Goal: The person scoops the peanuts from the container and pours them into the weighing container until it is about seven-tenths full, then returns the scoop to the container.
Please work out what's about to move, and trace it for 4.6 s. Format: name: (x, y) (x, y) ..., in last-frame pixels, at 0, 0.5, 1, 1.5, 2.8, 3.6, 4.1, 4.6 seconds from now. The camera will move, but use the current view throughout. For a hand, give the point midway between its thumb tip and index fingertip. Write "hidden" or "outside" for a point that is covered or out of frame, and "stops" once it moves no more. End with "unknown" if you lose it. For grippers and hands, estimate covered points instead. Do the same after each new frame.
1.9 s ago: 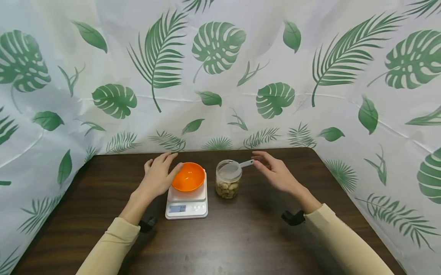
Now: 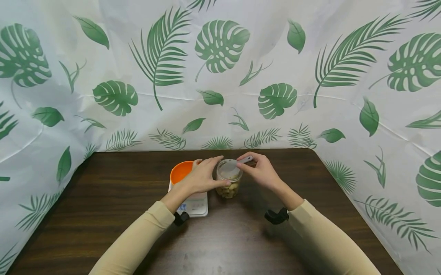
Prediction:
translucent plastic scoop: (233, 168) (235, 165) (238, 161) (240, 160) (231, 165) (228, 166) stops
right hand: (245, 162) (248, 159) (251, 156) (251, 155) (239, 164) stops

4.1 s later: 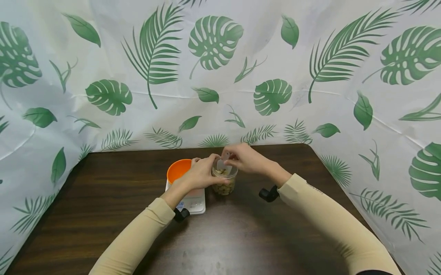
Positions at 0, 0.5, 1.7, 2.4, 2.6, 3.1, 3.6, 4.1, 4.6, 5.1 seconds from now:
right hand: (230, 162) (232, 161) (231, 160) (235, 156) (237, 156) (234, 159) (235, 158) (239, 155) stops

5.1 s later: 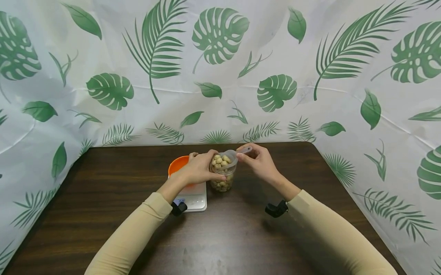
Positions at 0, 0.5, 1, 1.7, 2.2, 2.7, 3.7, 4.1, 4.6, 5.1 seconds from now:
orange plastic bowl: (181, 166) (181, 166) (181, 166) (181, 166) (181, 166) (181, 166) (188, 171) stops
left hand: (230, 165) (228, 165) (228, 164) (227, 165) (226, 165) (223, 164) (200, 167) (194, 169) stops

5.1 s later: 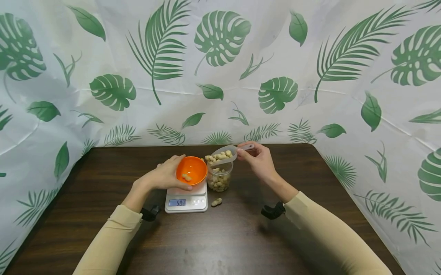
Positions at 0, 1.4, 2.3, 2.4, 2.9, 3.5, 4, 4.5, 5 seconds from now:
translucent plastic scoop: (225, 154) (215, 154) (214, 153) (214, 152) (224, 148) (230, 148) (228, 153) (225, 156) (225, 158)
scoopful of peanuts: (218, 157) (208, 156) (189, 177) (189, 177) (189, 177) (189, 177) hidden hidden hidden
left hand: (197, 171) (197, 171) (198, 171) (197, 171) (198, 169) (214, 162) (222, 165) stops
right hand: (245, 148) (233, 148) (231, 147) (232, 146) (241, 142) (246, 141) (239, 146) (232, 149) (229, 150)

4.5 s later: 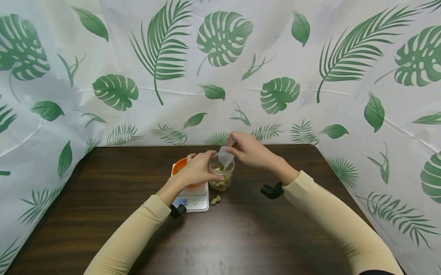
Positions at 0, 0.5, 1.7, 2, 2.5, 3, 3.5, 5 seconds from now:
translucent plastic scoop: (226, 156) (226, 158) (224, 161) (224, 162) stops
right hand: (233, 149) (231, 150) (229, 158) (229, 159) (228, 159) (226, 160) (226, 159) (228, 156)

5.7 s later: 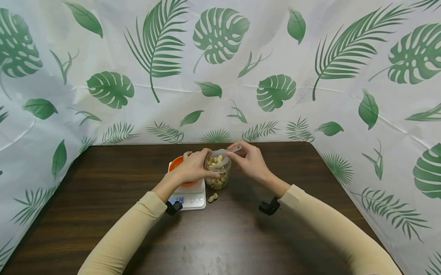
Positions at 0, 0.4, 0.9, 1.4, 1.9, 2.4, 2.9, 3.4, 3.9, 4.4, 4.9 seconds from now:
translucent plastic scoop: (221, 159) (222, 158) (224, 157) (225, 156) (227, 156) (228, 155) (229, 155) (228, 152) (219, 149) (214, 151) (212, 153)
scoopful of peanuts: (215, 161) (216, 161) (217, 160) (217, 159) (218, 158) (219, 157) (220, 157) (219, 152) (210, 151) (205, 153) (204, 155)
left hand: (224, 163) (224, 163) (224, 163) (224, 164) (224, 164) (224, 164) (223, 164) (216, 162) (199, 164) (194, 168) (193, 168)
right hand: (234, 152) (237, 152) (241, 151) (243, 151) (246, 150) (248, 151) (249, 150) (248, 147) (240, 144) (233, 146) (229, 147)

